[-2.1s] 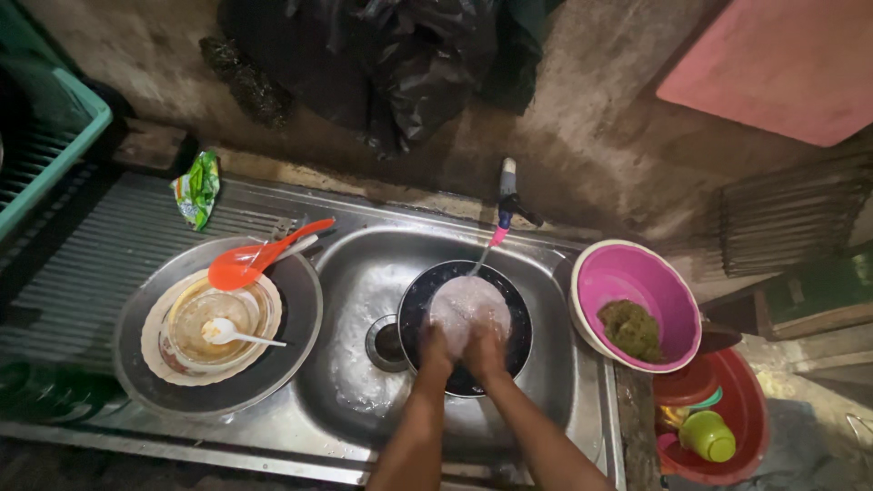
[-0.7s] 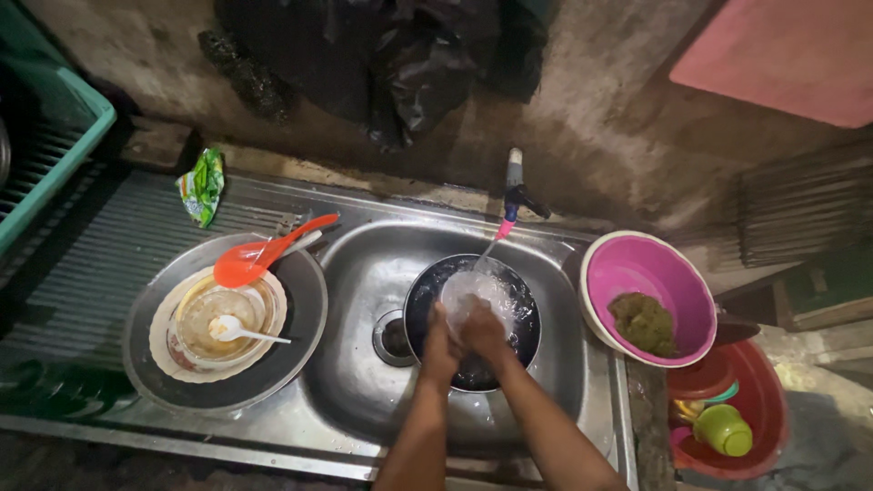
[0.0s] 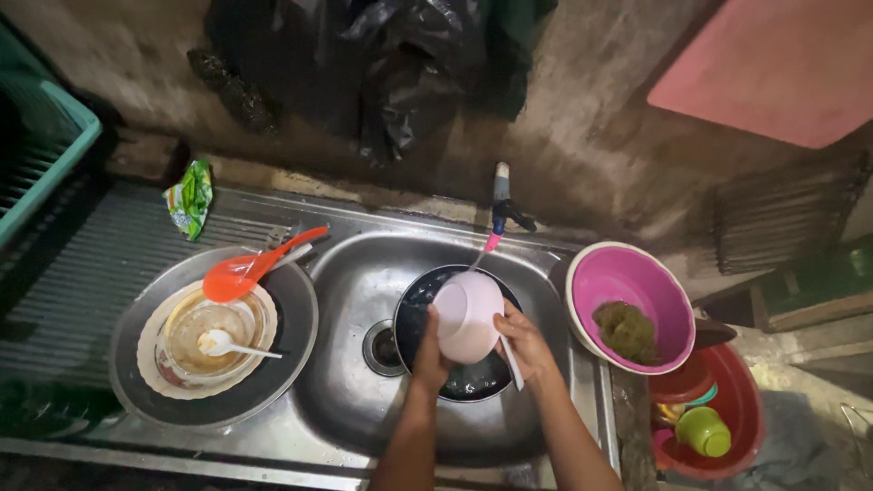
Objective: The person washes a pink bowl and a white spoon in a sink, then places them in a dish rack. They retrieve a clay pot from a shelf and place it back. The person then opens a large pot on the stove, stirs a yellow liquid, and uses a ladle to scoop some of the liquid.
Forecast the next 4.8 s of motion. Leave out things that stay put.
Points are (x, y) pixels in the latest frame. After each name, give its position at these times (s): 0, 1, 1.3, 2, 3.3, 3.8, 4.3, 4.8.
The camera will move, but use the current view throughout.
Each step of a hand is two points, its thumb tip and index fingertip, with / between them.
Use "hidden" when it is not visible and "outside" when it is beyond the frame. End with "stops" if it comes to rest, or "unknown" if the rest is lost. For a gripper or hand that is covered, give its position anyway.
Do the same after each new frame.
pale pink bowl: (468, 316) (460, 317) (442, 313) (458, 292) (484, 267) (492, 280) (474, 268) (453, 276)
metal fork and spoon: (510, 357) hidden hidden (483, 304) (483, 286) (489, 312) stops
left hand: (428, 312)/(453, 303) (439, 319)/(445, 322) (461, 327)/(427, 301) (455, 310)/(430, 287) (462, 280)/(446, 258) (461, 288)/(452, 264) (448, 272)/(441, 256) (429, 256)/(412, 256)
right hand: (494, 316)/(483, 296) (454, 371)/(444, 343) (470, 350)/(460, 333) (479, 269)/(471, 268) (479, 280)/(488, 263) (477, 257)/(477, 260) (465, 313)/(458, 285) (496, 277)/(479, 272)

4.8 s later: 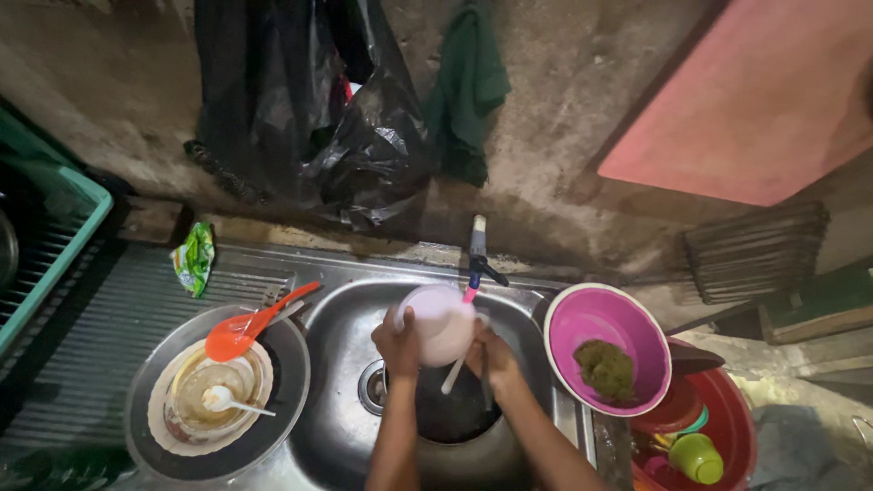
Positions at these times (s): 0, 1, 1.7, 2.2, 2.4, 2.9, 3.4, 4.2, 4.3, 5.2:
pale pink bowl: (436, 323) (445, 336) (441, 358) (470, 378) (483, 381) (494, 389) (510, 409) (539, 420) (545, 421) (524, 417)
metal fork and spoon: (471, 361) (515, 285) (508, 340) (552, 390) (561, 410) (580, 432) (587, 402) (580, 438) (573, 443) (538, 468)
black tap handle: (494, 274) (493, 271) (473, 253) stops
left hand: (412, 307)/(399, 304) (429, 337)/(425, 324) (393, 346)/(404, 331) (409, 367)/(421, 348) (415, 369)/(427, 347) (419, 372)/(429, 352) (418, 365)/(444, 364) (503, 418)/(477, 369) (505, 416)/(480, 369) (494, 420)/(462, 373)
right hand: (477, 322)/(462, 317) (499, 279)/(515, 271) (500, 300)/(500, 300) (539, 367)/(534, 351) (558, 374)/(546, 371) (565, 383)/(552, 371) (559, 441)/(563, 383) (569, 402)/(544, 386) (560, 406)/(534, 401) (520, 421)/(509, 417)

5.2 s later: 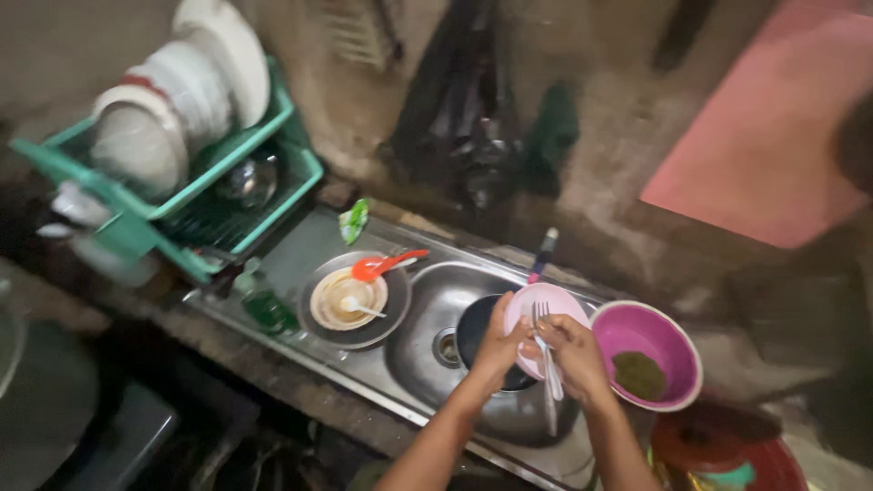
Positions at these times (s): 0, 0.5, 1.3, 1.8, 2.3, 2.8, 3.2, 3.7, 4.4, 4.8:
pale pink bowl: (546, 327) (520, 321) (529, 326) (527, 326) (527, 325) (522, 332) (495, 334) (483, 324) (409, 351) (311, 373)
metal fork and spoon: (547, 359) (520, 353) (509, 355) (487, 345) (497, 348) (491, 346) (540, 320) (529, 306) (452, 318) (337, 357)
left hand: (525, 321)/(512, 297) (502, 316)/(488, 292) (490, 312)/(490, 292) (489, 320)/(491, 289) (497, 312)/(496, 288) (488, 325)/(491, 294) (482, 311)/(466, 291) (498, 350)/(483, 308) (385, 362)/(369, 352) (277, 397)/(267, 383)
right hand: (542, 325)/(536, 324) (513, 328)/(514, 326) (519, 324)/(504, 321) (505, 315)/(500, 317) (493, 312)/(491, 307) (491, 317)/(493, 312) (552, 293)/(549, 286) (539, 296)/(534, 286) (479, 297)/(478, 287) (370, 336)/(367, 322)

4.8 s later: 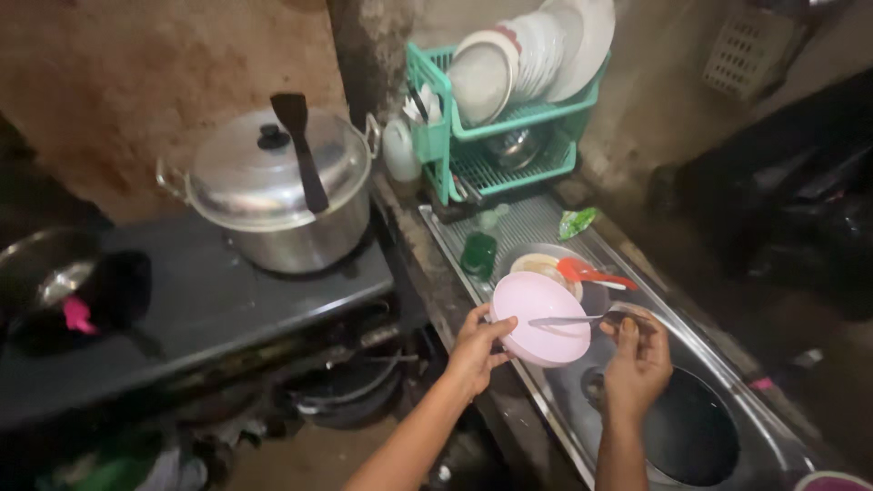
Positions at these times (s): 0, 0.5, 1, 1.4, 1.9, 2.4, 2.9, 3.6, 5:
pale pink bowl: (540, 319) (416, 257) (364, 182) (366, 116) (356, 102) (355, 97) (358, 94) (356, 165) (529, 477)
metal fork and spoon: (584, 321) (433, 247) (388, 164) (415, 74) (423, 70) (429, 97) (425, 94) hidden hidden
left hand: (512, 320)/(496, 304) (384, 257)/(383, 246) (329, 188)/(329, 180) (345, 115)/(334, 115) (341, 100)/(326, 104) (339, 96)/(322, 99) (339, 97)/(325, 97) (307, 181)/(311, 157) (522, 379)/(540, 374)
right hand: (627, 322)/(630, 309) (471, 252)/(473, 237) (430, 162)/(432, 146) (453, 66)/(452, 51) (445, 61)/(443, 48) (434, 96)/(432, 91) (439, 90)/(439, 82) (406, 192)/(419, 174) outside

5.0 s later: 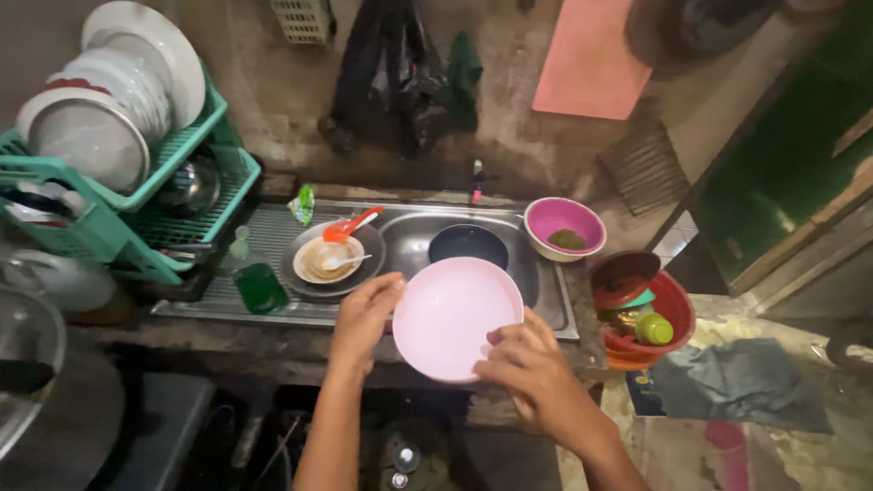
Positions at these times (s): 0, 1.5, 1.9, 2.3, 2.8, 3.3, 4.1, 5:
pale pink bowl: (458, 319) (610, 317) (574, 290) (541, 280) (521, 283) (525, 271) (483, 280) (561, 299)
left hand: (397, 286)/(401, 277) (586, 242)/(585, 249) (539, 220)/(539, 221) (486, 221)/(492, 234) (475, 271)/(473, 269) (464, 281)/(459, 281) (445, 255)/(460, 258) (539, 306)/(522, 285)
right hand: (502, 379)/(477, 366) (648, 375)/(634, 357) (600, 340)/(588, 323) (565, 320)/(553, 304) (529, 299)/(525, 292) (537, 281)/(533, 277) (524, 295)/(512, 284) (614, 311)/(618, 303)

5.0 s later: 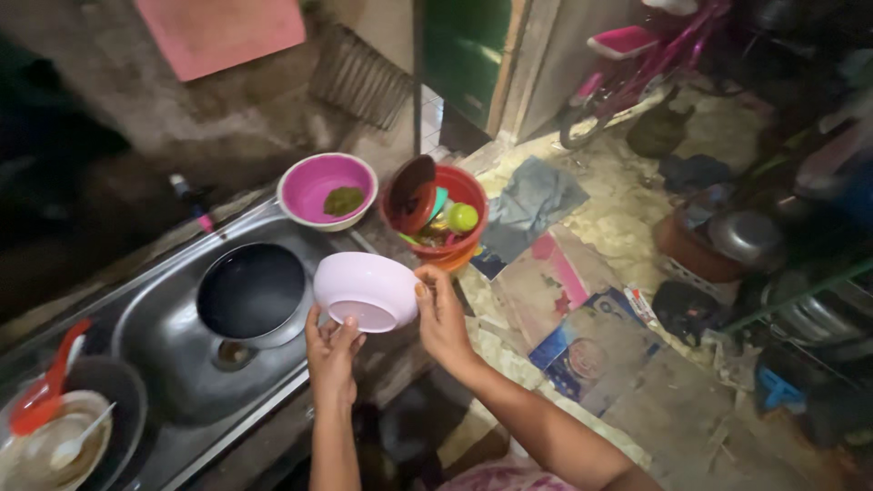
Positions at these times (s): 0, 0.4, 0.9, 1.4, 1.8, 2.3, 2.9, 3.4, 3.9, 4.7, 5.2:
pale pink bowl: (366, 292) (465, 226) (543, 192) (509, 169) (459, 178) (455, 226) (460, 220) (445, 199) (452, 207) (452, 207) hidden
brown clay dish: (412, 184) (412, 184) (412, 184) (412, 184) (412, 184) (412, 184) (412, 184) (411, 180) (407, 187) (427, 175) (458, 147)
left hand: (349, 321)/(319, 305) (469, 250)/(439, 229) (548, 208)/(523, 191) (505, 175)/(482, 169) (452, 169)/(441, 171) (452, 195)/(436, 203) (464, 194)/(448, 195) (393, 186)/(399, 189) (384, 194)/(384, 191) (409, 184)/(402, 187) (415, 151)/(417, 154)
right hand: (417, 286)/(415, 273) (538, 228)/(552, 203) (620, 190)/(639, 165) (551, 155)/(562, 131) (483, 159)/(485, 144) (470, 193)/(473, 192) (470, 191)/(473, 191) (437, 172)/(440, 173) (429, 159)/(425, 170) (455, 149)/(449, 152) (512, 131)/(504, 130)

